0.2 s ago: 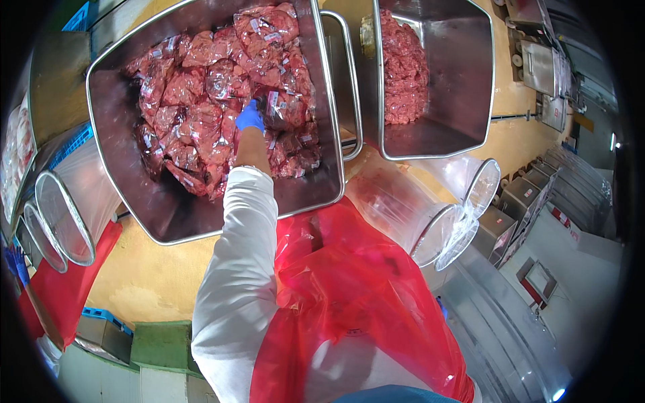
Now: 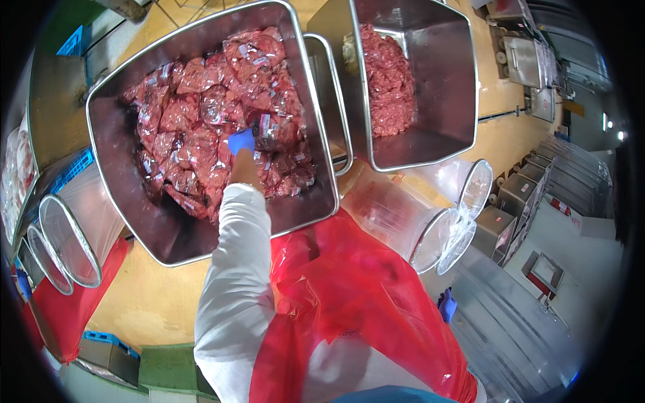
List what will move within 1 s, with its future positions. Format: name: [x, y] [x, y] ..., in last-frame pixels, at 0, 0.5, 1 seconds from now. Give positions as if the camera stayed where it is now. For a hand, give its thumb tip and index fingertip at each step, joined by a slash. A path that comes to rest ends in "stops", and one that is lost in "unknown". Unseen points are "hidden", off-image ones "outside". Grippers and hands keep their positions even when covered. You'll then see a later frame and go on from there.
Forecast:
clear plastic bag of raw meat: [275, 132] [304, 144] [357, 160]
black-handled knife: hidden [420, 170] [398, 136]
left hand: [251, 127]/[246, 134] [291, 142]/[287, 139] [353, 120]/[345, 113]
right hand: [448, 286]/[442, 294] [429, 206]/[433, 204] [405, 162]/[410, 153]

